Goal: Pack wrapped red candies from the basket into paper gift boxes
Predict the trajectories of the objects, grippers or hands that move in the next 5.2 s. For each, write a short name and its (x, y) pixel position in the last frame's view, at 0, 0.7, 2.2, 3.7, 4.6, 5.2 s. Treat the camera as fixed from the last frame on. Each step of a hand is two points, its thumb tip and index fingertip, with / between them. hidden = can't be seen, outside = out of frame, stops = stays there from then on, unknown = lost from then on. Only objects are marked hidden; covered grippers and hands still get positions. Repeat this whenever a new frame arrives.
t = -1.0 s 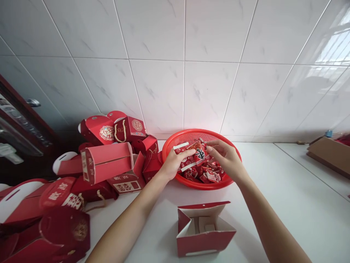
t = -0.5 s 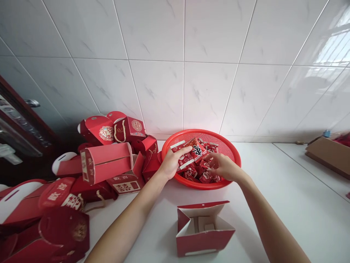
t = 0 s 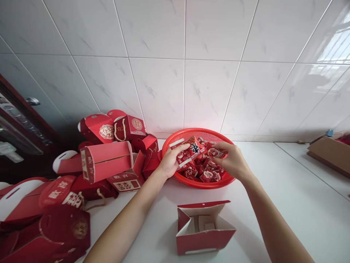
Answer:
bunch of red and white wrapped candies: (189, 151) (185, 149) (183, 148) (185, 148) (185, 148) (183, 146)
right hand: (212, 157)/(208, 150) (206, 152)/(205, 146) (205, 181)/(201, 173) (208, 183)/(201, 178) (203, 178)/(201, 176) (205, 153)/(206, 153)

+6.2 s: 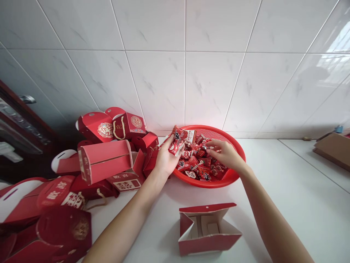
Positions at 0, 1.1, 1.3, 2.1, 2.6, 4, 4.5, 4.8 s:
bunch of red and white wrapped candies: (178, 141) (177, 143) (177, 142) (177, 142) (178, 141) (184, 145) (185, 146) (187, 152)
left hand: (176, 135)/(175, 134) (175, 136)/(174, 133) (175, 135)/(174, 133) (176, 138)/(175, 134) (177, 136)/(175, 134) (190, 140)/(186, 139) (194, 142)/(190, 147) (197, 146)/(196, 150)
right hand: (207, 150)/(203, 147) (197, 166)/(206, 164) (204, 161)/(200, 162) (200, 153)/(197, 154) (199, 152)/(197, 155) (207, 155)/(206, 147) (199, 148)/(198, 143) (207, 155)/(201, 144)

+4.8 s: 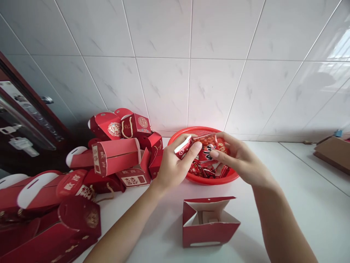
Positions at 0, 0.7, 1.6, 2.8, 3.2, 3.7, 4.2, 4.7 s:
red paper gift bag with window: (209, 223) (216, 230) (214, 230) (209, 226) (210, 234) (211, 243) (209, 230) (204, 229)
bunch of red and white wrapped candies: (191, 148) (213, 220) (215, 200) (195, 226) hidden hidden hidden hidden
bunch of red and orange wrapped candies: (214, 145) (253, 225) hidden hidden hidden (210, 233) (214, 210) (208, 205)
left hand: (201, 143)/(200, 147) (227, 229)/(238, 222) (227, 205)/(219, 215) (190, 208)/(190, 224) unknown
right hand: (209, 151)/(204, 142) (280, 259)/(236, 227) outside outside unknown

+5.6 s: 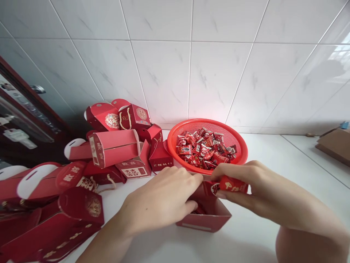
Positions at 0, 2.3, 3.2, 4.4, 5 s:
red paper gift bag with window: (205, 212) (208, 211) (209, 197) (202, 192) (200, 188)
bunch of red and orange wrapped candies: (227, 186) (220, 218) hidden hidden hidden
left hand: (190, 199)/(195, 198) (203, 218)/(203, 205) (209, 207)/(217, 184) (183, 178)/(189, 181) (186, 170)/(196, 175)
right hand: (218, 189)/(215, 193) (211, 217)/(210, 232) (236, 228)/(215, 214) (222, 179)/(229, 185) (221, 174)/(221, 179)

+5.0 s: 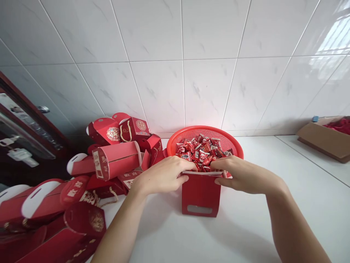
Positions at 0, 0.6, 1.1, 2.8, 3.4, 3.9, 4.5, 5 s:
red paper gift bag with window: (201, 194) (203, 184) (203, 186) hidden (331, 174) stops
red gift box with rounded flaps: (117, 159) (117, 159) (117, 159) (117, 159) (117, 159) (123, 161) (149, 201) (202, 209)
left hand: (186, 177)/(196, 181) (188, 150)/(193, 143) (189, 149)/(192, 150) (196, 152)/(196, 157) (158, 145)/(163, 148) (118, 148)/(110, 144) (129, 169)/(140, 158) (188, 185)/(202, 188)
right hand: (220, 178)/(219, 183) (216, 151)/(207, 144) (215, 150)/(212, 151) unknown

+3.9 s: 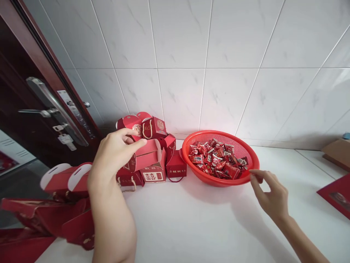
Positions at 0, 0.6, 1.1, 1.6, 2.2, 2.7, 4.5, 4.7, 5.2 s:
red gift box with rounded flaps: (144, 154) (168, 191) (214, 210) (206, 210) (204, 211) (205, 212) hidden (218, 210) (219, 209)
left hand: (147, 141)/(141, 137) (163, 158)/(170, 150) (205, 183)/(218, 188) (201, 189)/(210, 192) (201, 190)/(203, 194) (194, 208)/(201, 205) unknown
right hand: (253, 174)/(250, 174) (250, 181)/(246, 179) (241, 202)/(231, 185) (226, 202)/(228, 205) (231, 194)/(226, 202) (229, 196)/(227, 206) (241, 186)/(241, 194) (240, 153)/(240, 159) (228, 154)/(235, 157)

